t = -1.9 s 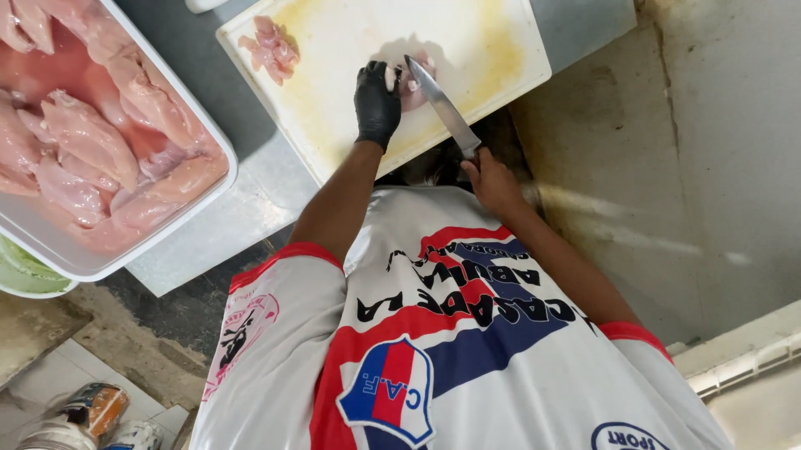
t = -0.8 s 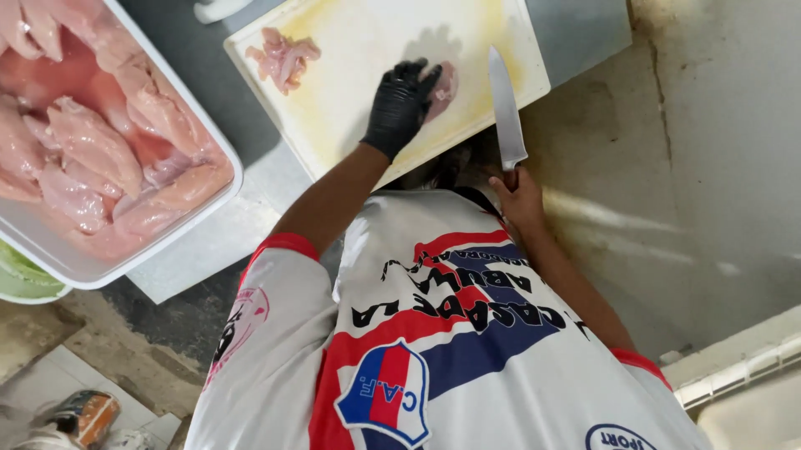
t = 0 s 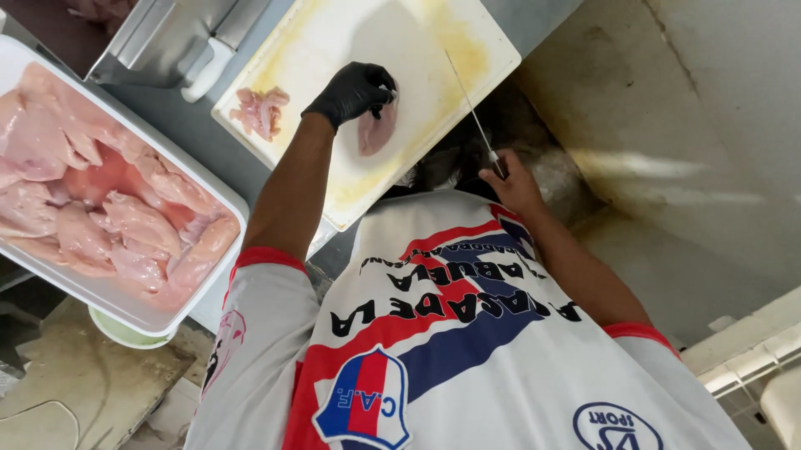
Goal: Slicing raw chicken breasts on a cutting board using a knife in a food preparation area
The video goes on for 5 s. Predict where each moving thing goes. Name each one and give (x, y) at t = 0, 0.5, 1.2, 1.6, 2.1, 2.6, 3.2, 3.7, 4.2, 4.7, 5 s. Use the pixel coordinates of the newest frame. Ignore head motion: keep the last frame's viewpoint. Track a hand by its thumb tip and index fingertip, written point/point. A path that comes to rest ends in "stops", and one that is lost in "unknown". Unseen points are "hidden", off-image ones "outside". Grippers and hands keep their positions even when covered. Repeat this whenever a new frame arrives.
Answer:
large knife with dark handle: (476, 119) (406, 108) (450, 126) (458, 122) (489, 107) (497, 106) (468, 102) (465, 122) (457, 137) (442, 147) (429, 156)
raw chicken breast: (377, 124) (372, 131) (385, 119) (385, 119) (402, 103) (432, 105) (448, 99) (452, 91) (456, 99) (452, 104) (449, 103)
left hand: (388, 100)/(394, 98) (390, 96)/(395, 95) (262, 109)/(269, 99) (251, 100)/(248, 94) (403, 116)/(393, 96) (422, 132)/(407, 111) (442, 137)/(450, 98) (443, 136)/(454, 95) (444, 129)/(455, 94) stops
right hand: (483, 170)/(496, 160) (434, 123)/(437, 148) (491, 153)/(496, 172) (496, 151)/(501, 169) (505, 159)/(515, 165) (514, 149)/(512, 164) (492, 135)/(490, 161) (484, 146)/(496, 169) (475, 157)/(488, 176) (456, 159)/(467, 178) (438, 164)/(450, 184)

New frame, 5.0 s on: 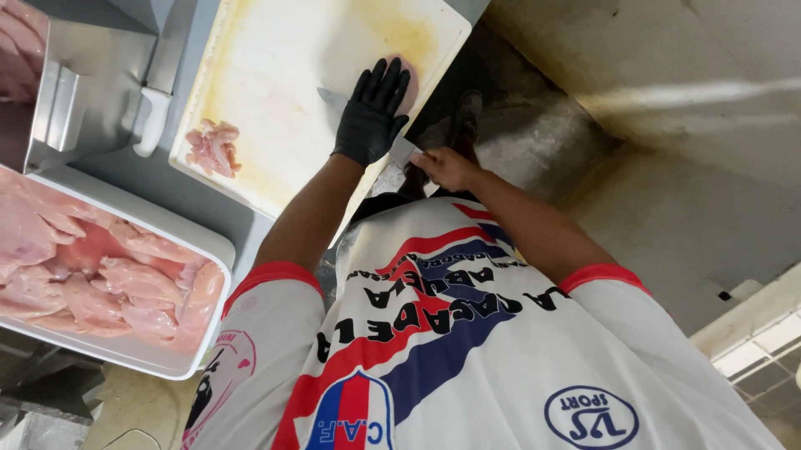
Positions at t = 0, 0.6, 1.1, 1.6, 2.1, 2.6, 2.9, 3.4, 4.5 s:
large knife with dark handle: (399, 148) (436, 166) (453, 117) (416, 63) (417, 106) (409, 124) (407, 145) (396, 171) (483, 142)
raw chicken breast: (405, 87) (377, 131) (403, 93) (403, 94) (405, 90) (411, 97) (410, 102) (406, 100) (402, 97)
thin raw chicken slice: hidden (404, 92) (322, 3) stops
left hand: (404, 112)/(405, 70) (386, 92)/(400, 85) (393, 98)/(386, 56) (404, 122)/(406, 78) (408, 122)/(418, 84) (406, 121)/(418, 85) (406, 124)/(416, 87) (405, 127)/(415, 87) (365, 132)/(388, 105)
right hand: (411, 154)/(429, 172) (471, 179)/(487, 190) (475, 152)/(477, 177) (440, 108)/(449, 136) (434, 123)/(444, 152) (420, 138)/(436, 159) (424, 158)/(440, 179) (415, 180)/(431, 197) (504, 168)/(527, 180)

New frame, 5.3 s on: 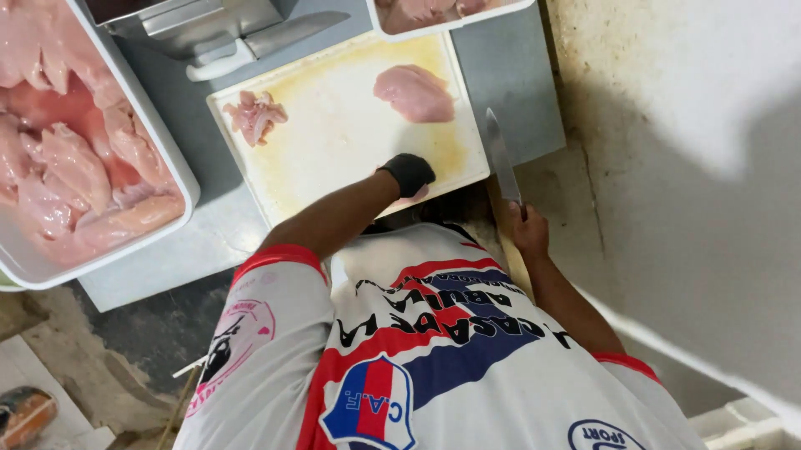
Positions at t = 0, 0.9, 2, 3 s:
large knife with dark handle: (504, 165) (524, 142) (328, 179) hidden
raw chicken breast: (418, 191) (433, 108) hidden hidden
left hand: (432, 184)/(434, 175) (438, 98)/(438, 69) (160, 367)/(166, 369) (70, 443)/(82, 440)
right hand: (513, 198)/(517, 219) (536, 175)/(543, 187) (252, 228)/(249, 216) outside

